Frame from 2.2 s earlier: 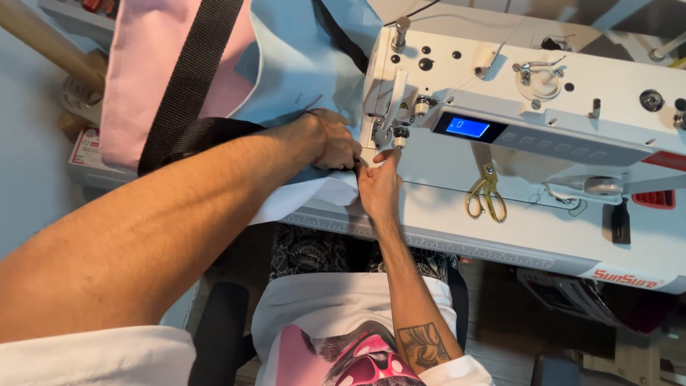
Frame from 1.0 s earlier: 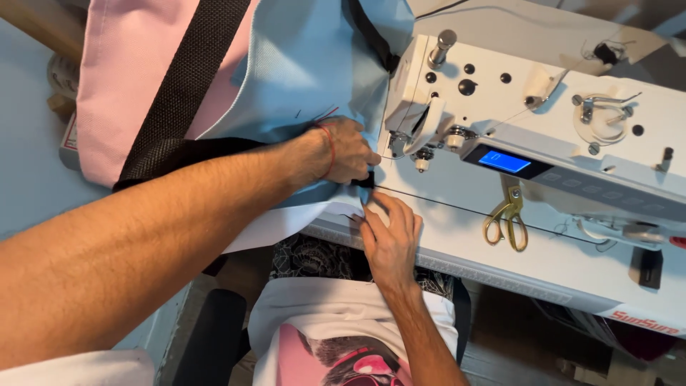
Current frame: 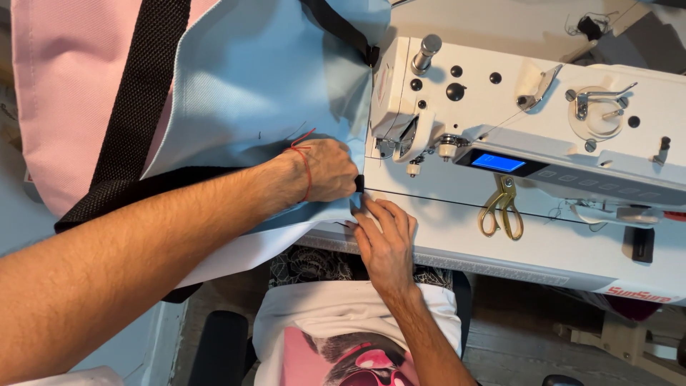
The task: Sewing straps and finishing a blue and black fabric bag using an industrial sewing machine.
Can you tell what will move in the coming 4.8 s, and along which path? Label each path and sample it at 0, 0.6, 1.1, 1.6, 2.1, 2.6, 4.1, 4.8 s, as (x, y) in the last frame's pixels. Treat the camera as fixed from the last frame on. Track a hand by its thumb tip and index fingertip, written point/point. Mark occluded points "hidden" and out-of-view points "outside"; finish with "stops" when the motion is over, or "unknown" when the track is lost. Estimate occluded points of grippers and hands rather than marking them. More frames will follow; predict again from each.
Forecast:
blue and pink fabric bag with black straps: (209, 113) (208, 120) (208, 114) (197, 111) (203, 111) (203, 110) (196, 106) (203, 104)
left hand: (328, 185)/(321, 183) (339, 190)/(333, 186) (350, 208)/(325, 190) (333, 205)/(327, 192) (337, 208)/(346, 193) (343, 208)/(341, 195) (360, 214)/(351, 183) (355, 159)/(358, 135)
right hand: (357, 231)/(358, 214) (350, 254)/(363, 233) (352, 230)/(364, 229) (367, 236)/(369, 229) (340, 243)/(356, 240) (333, 240)/(352, 234) (363, 229)/(365, 206) (363, 225)/(366, 214)

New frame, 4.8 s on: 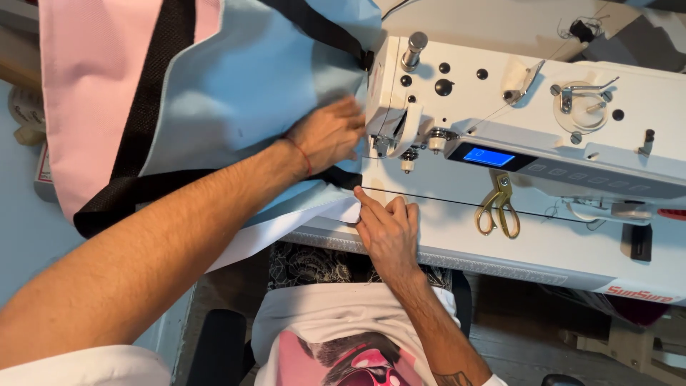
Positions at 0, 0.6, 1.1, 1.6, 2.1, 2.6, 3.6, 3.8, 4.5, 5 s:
blue and pink fabric bag with black straps: (204, 107) (205, 99) (228, 81) (234, 71) (240, 69) (236, 77) (233, 93) (235, 95) (237, 91) (237, 88)
left hand: (353, 158)/(356, 135) (361, 155)/(383, 121) (374, 136)/(412, 100) (395, 109)/(408, 92) (366, 190)/(357, 153) (351, 182)/(360, 165) (346, 184)/(354, 164) (346, 185)/(351, 168) (346, 185)/(352, 166) (347, 183)/(355, 163)
right hand: (361, 222)/(363, 211) (362, 225)/(360, 209) (367, 209)/(370, 193) (367, 205)/(371, 186) (375, 200)/(377, 183) (365, 199)/(372, 181) (364, 207)/(367, 182) (365, 212)/(368, 183) (358, 208)/(367, 175) (359, 208)/(368, 176)

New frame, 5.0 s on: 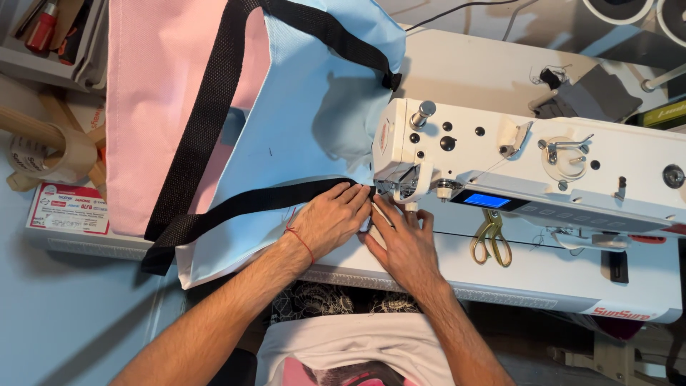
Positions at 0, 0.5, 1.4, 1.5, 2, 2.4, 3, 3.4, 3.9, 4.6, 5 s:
blue and pink fabric bag with black straps: (247, 129) (249, 132) (250, 134) (251, 135) (253, 133) (252, 133) (247, 126) (248, 125) (247, 122) (249, 116) (249, 113)
right hand: (366, 239)/(373, 209) (382, 223)/(389, 202) (386, 197)/(385, 184) (385, 194)/(388, 180) (384, 180)/(395, 167) (393, 184)/(399, 172) (399, 199)/(401, 186) (380, 217)/(375, 192) (380, 218)/(375, 191) (381, 217)/(376, 192) (418, 245)/(419, 230)

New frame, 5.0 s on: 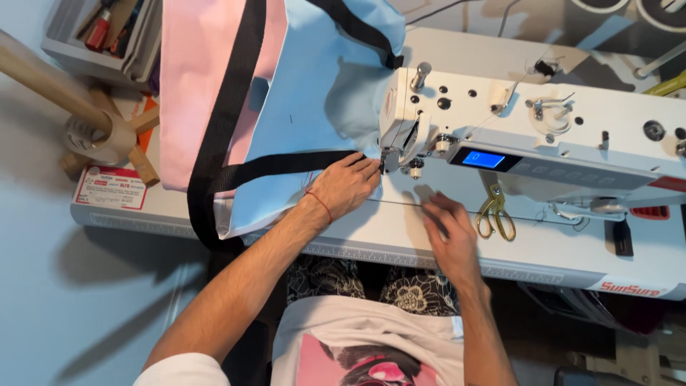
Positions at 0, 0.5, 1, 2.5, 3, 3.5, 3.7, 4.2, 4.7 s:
right hand: (426, 220)/(426, 207) (522, 220)/(552, 202) (520, 220)/(552, 203) unknown

